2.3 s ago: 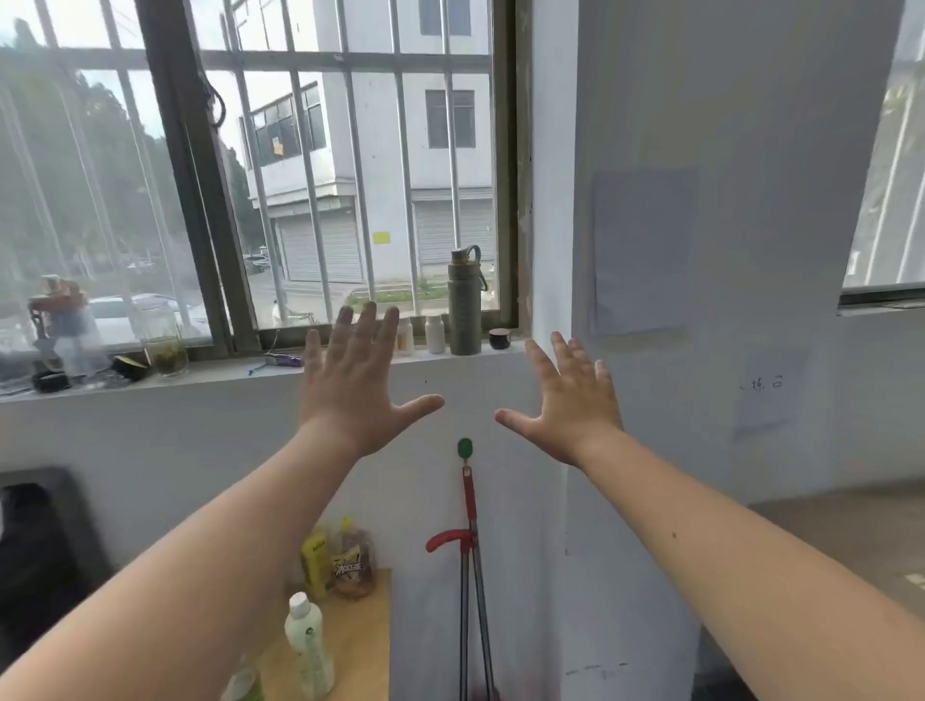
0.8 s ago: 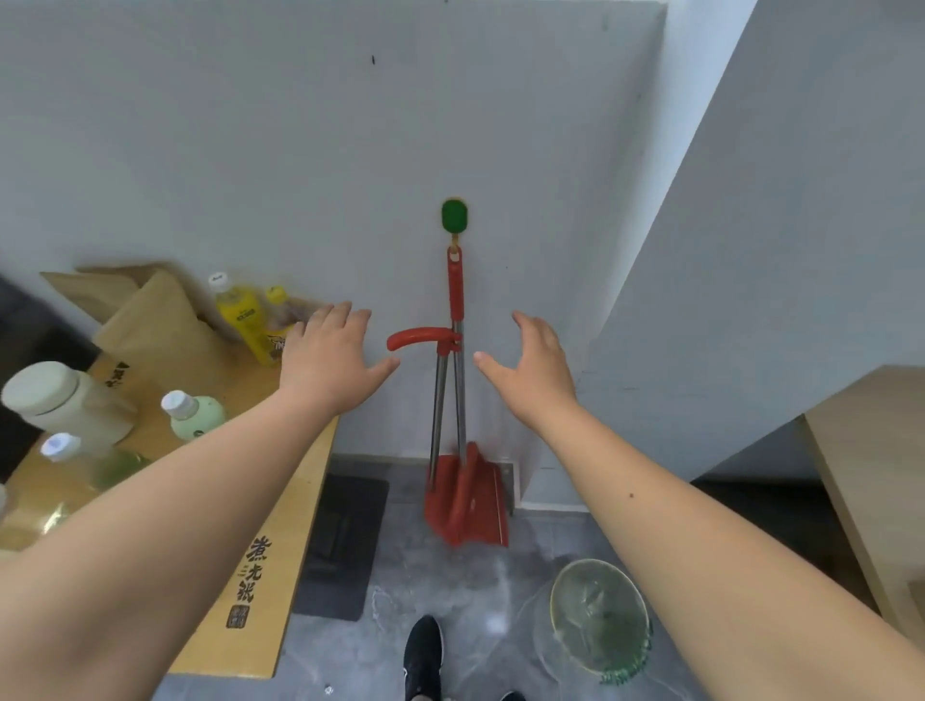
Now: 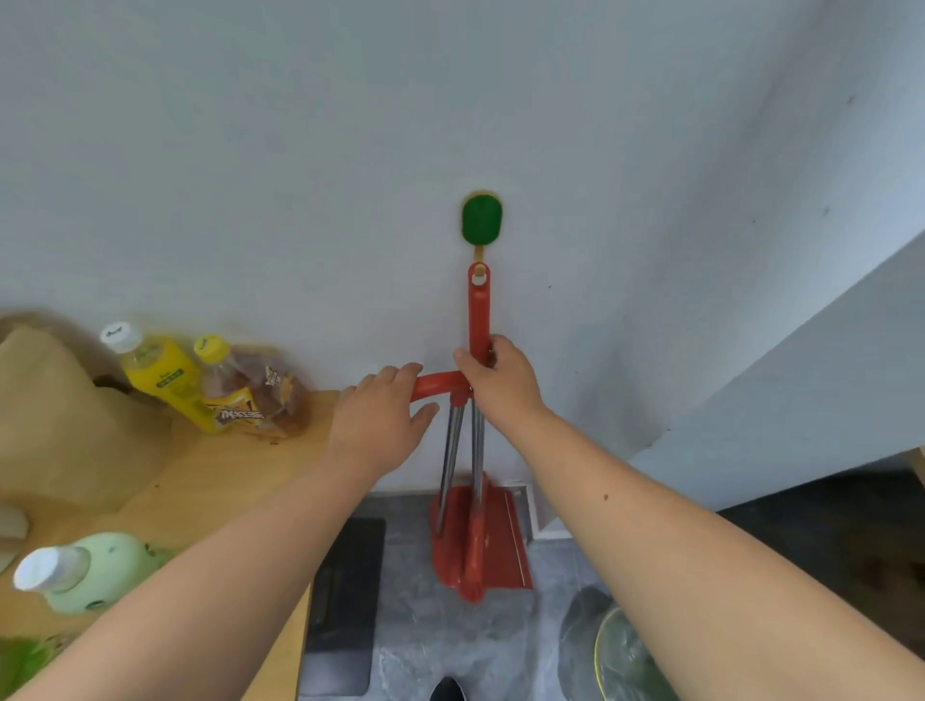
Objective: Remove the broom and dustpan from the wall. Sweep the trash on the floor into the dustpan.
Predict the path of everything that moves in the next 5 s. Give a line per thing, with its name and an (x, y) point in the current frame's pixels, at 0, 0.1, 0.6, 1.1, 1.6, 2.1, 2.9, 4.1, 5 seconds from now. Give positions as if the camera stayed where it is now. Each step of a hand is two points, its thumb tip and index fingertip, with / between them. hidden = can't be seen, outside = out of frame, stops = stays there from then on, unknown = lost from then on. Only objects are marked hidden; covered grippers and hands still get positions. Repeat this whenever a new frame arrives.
red broom with metal shaft: (478, 455) (477, 454) (478, 453) (476, 460) (477, 502) (529, 584) outside outside hidden
red long-handled dustpan: (454, 532) (454, 529) (457, 534) (452, 546) (461, 580) outside outside hidden hidden
left hand: (436, 399)/(416, 365) (436, 393)/(421, 382) (431, 387)/(414, 399) (432, 390)/(413, 402) (445, 429)/(426, 443) (524, 465)/(472, 481) (665, 609)/outside unknown
right hand: (460, 344)/(466, 345) (463, 344)/(466, 347) (466, 341)/(466, 346) (466, 344)/(464, 351) (453, 387)/(455, 399) (510, 418)/(528, 441) (697, 369)/(725, 427) unknown

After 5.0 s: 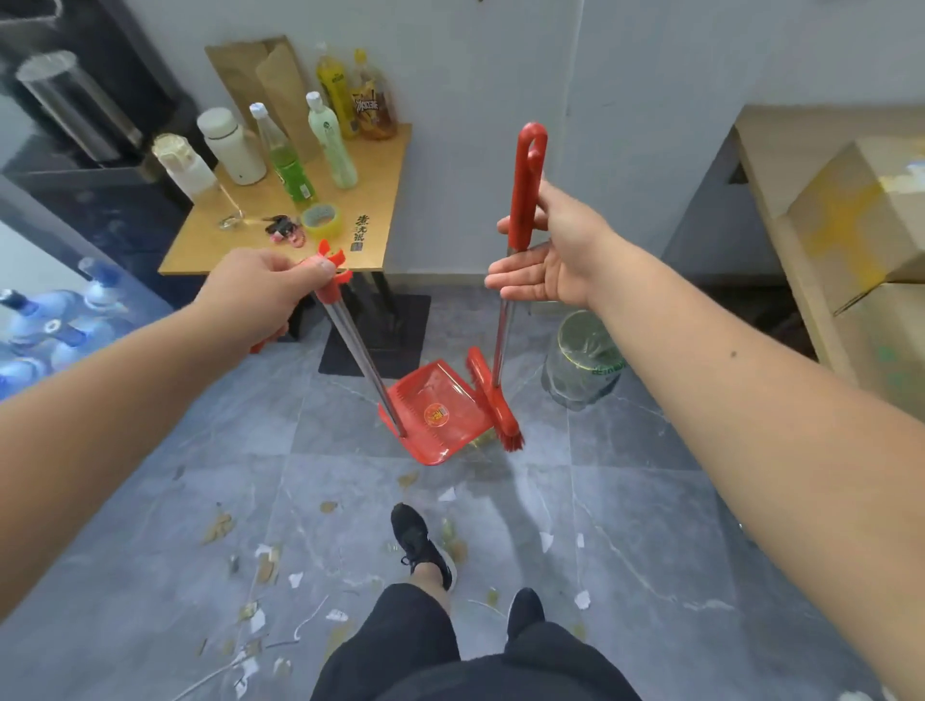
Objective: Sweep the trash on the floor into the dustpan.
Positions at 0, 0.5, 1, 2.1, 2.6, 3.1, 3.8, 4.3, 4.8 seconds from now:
red broom with metal shaft: (502, 340) (503, 442) (423, 560) (529, 471) (477, 440) (444, 455) (370, 556) (298, 647) (360, 677)
red long-handled dustpan: (434, 413) (428, 513) (344, 611) (421, 516) (396, 493) (364, 500) (276, 601) outside outside
paper and cardboard scraps: (332, 564) (332, 564) (332, 564) (332, 564) (332, 564) (292, 595) outside outside outside
left hand: (337, 256)/(333, 295) (339, 360)/(326, 393) (291, 461)/(276, 489) (350, 459)/(316, 488) (357, 461)/(326, 483) (349, 467)/(319, 484) (247, 571)/(207, 591) (162, 654)/(120, 685) (212, 700)/outside
right hand: (534, 167)/(502, 241) (513, 288)/(494, 346) (440, 421)/(428, 451) (527, 519)/(525, 504) (480, 482)/(484, 478) (453, 494)/(449, 491) (379, 616)/(376, 607) outside outside

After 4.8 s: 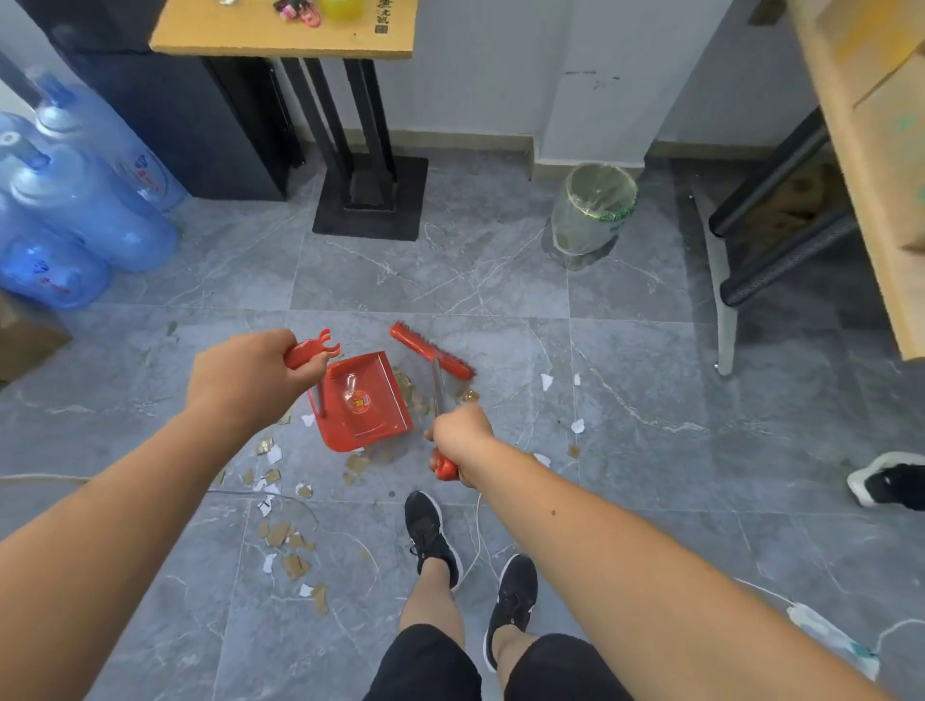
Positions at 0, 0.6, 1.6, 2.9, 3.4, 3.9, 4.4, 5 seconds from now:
red broom with metal shaft: (437, 376) (645, 386) (582, 437) (311, 559) (467, 576) (597, 606) (506, 638) (235, 693)
red long-handled dustpan: (357, 402) (584, 394) (516, 424) (165, 637) (339, 647) (471, 686) (346, 696) outside
paper and cardboard scraps: (357, 463) (485, 454) (435, 479) (184, 570) (288, 577) (288, 577) (288, 577) (129, 677)
left hand: (322, 351)/(283, 377) (574, 346)/(529, 351) (495, 383)/(447, 390) (111, 615)/(58, 656) (306, 611)/(255, 628) (421, 605)/(369, 627) (246, 652)/(185, 687) outside
right hand: (443, 441)/(435, 437) (647, 422)/(648, 414) (561, 489)/(548, 479) (315, 623)/(305, 624) (473, 618)/(472, 610) (608, 644)/(602, 627) (486, 697)/(483, 693) outside

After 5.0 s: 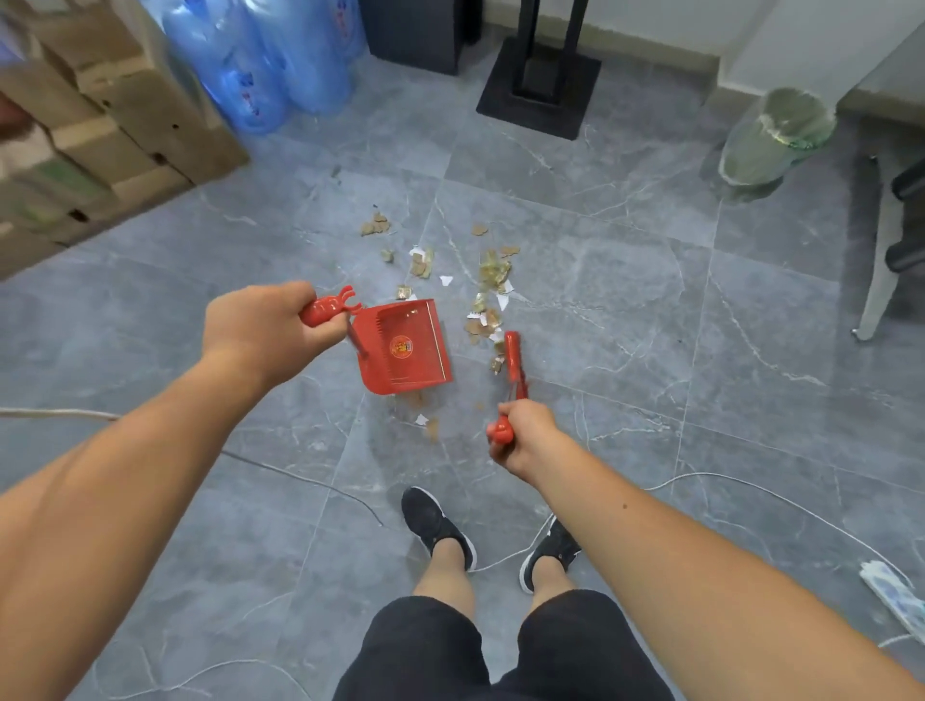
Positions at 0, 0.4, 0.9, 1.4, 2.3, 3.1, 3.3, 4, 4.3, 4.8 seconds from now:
red broom with metal shaft: (515, 376) (411, 360) (401, 292) (412, 168) (366, 100) (390, 164) (399, 195) (426, 294) (437, 315) (460, 243)
red long-handled dustpan: (400, 347) (295, 364) (262, 338) (328, 230) (333, 147) (328, 198) (332, 234) (334, 321) (332, 352) (383, 284)
paper and cardboard scraps: (484, 311) (373, 316) (355, 301) (399, 232) (411, 199) (400, 204) (398, 231) (414, 306) (419, 323) (457, 277)
left hand: (349, 312)/(298, 328) (250, 325)/(198, 347) (206, 278)/(167, 304) (260, 180)/(229, 210) (285, 106)/(264, 135) (280, 168)/(261, 202) (276, 194)/(257, 231) (262, 283)/(234, 323) (263, 303)/(235, 344) (311, 217)/(280, 259)
right hand: (503, 418)/(501, 412) (427, 369)/(418, 364) (425, 306)/(419, 299) (434, 206)/(432, 201) (393, 126)/(395, 117) (448, 204)/(446, 201) (460, 231)/(457, 239) (494, 340)/(492, 342) (509, 363)/(503, 370) (521, 300)/(516, 301)

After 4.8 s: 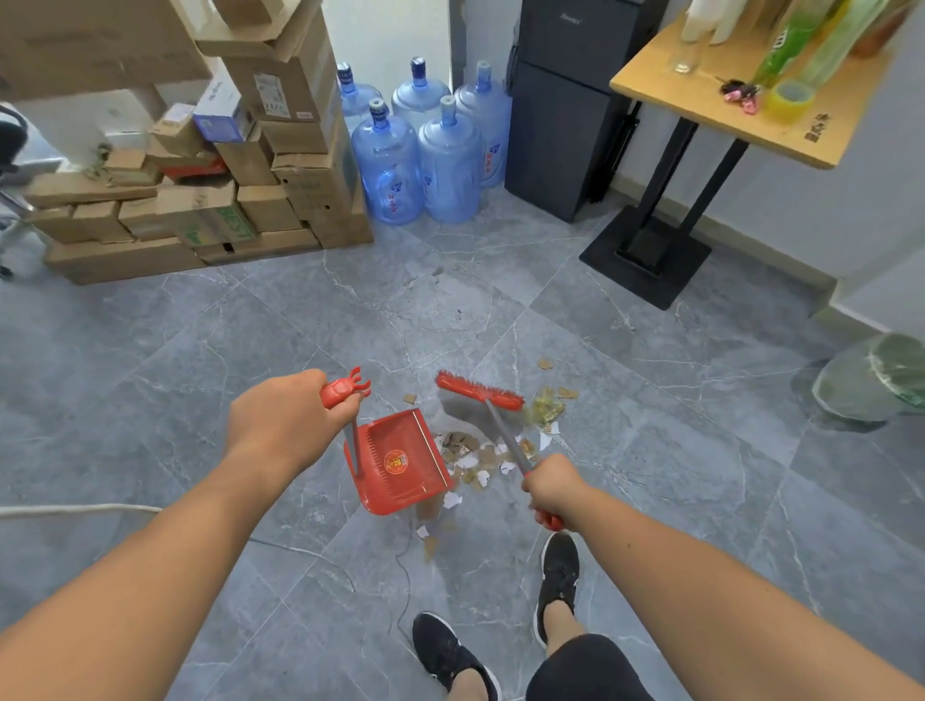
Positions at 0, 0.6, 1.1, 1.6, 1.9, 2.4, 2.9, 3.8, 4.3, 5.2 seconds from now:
red broom with metal shaft: (496, 415) (605, 340) (630, 336) (597, 368) (567, 404) (505, 451) (453, 488) (433, 434) (416, 424) (387, 391)
red long-handled dustpan: (396, 461) (547, 356) (584, 355) (536, 383) (479, 408) (382, 488) (325, 550) (340, 515) (351, 496) (320, 502)
paper and cardboard scraps: (477, 455) (529, 428) (516, 424) (561, 411) (531, 430) (466, 468) (422, 495) (432, 526) (435, 518) (420, 485)
left hand: (358, 385)/(317, 413) (500, 299)/(471, 318) (534, 303)/(504, 320) (489, 333)/(460, 348) (444, 364)/(409, 381) (358, 436)/(317, 452) (294, 478)/(244, 510) (306, 439)/(263, 471) (311, 415)/(279, 448) (279, 458)/(247, 496)
right hand: (535, 493)/(530, 491) (635, 400)/(629, 399) (648, 383)/(647, 383) (626, 432)/(616, 434) (590, 467)/(582, 470) (525, 517)/(516, 516) (468, 552)/(460, 549) (469, 466)/(473, 464) (451, 427)/(448, 431) (415, 435)/(416, 422)

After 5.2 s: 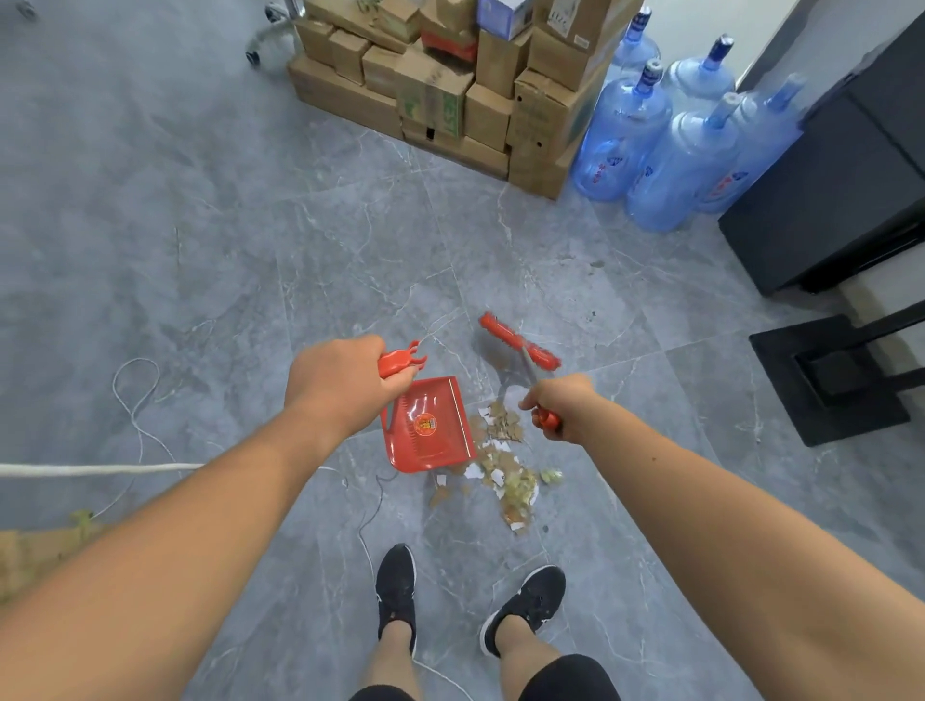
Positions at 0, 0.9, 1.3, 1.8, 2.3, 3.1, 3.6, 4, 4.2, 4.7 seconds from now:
red broom with metal shaft: (528, 358) (520, 421) (500, 460) (469, 486) (411, 490) (390, 562) (459, 563) (503, 573) (523, 577) (563, 583)
red long-handled dustpan: (425, 423) (407, 447) (385, 470) (339, 530) (293, 555) (266, 645) (328, 624) (404, 608) (436, 609) (469, 612)
paper and cardboard scraps: (503, 463) (502, 469) (484, 484) (454, 518) (417, 552) (456, 538) (492, 540) (525, 552) (541, 560) (577, 567)
left hand: (415, 361)/(372, 375) (373, 389)/(331, 405) (369, 409)/(329, 413) (337, 442)/(291, 450) (274, 461)/(224, 472) (227, 563)/(174, 589) (311, 555)/(249, 578) (371, 533)/(308, 555) (403, 528)/(343, 551) (450, 522)/(393, 536)
right hand: (527, 416)/(535, 404) (573, 509)/(571, 512) (549, 533)/(547, 534) (522, 550)/(516, 562) (461, 552)/(456, 558) (436, 601)/(435, 601) (519, 610)/(515, 610) (569, 627)/(565, 633) (591, 640)/(590, 649) (629, 659)/(626, 671)

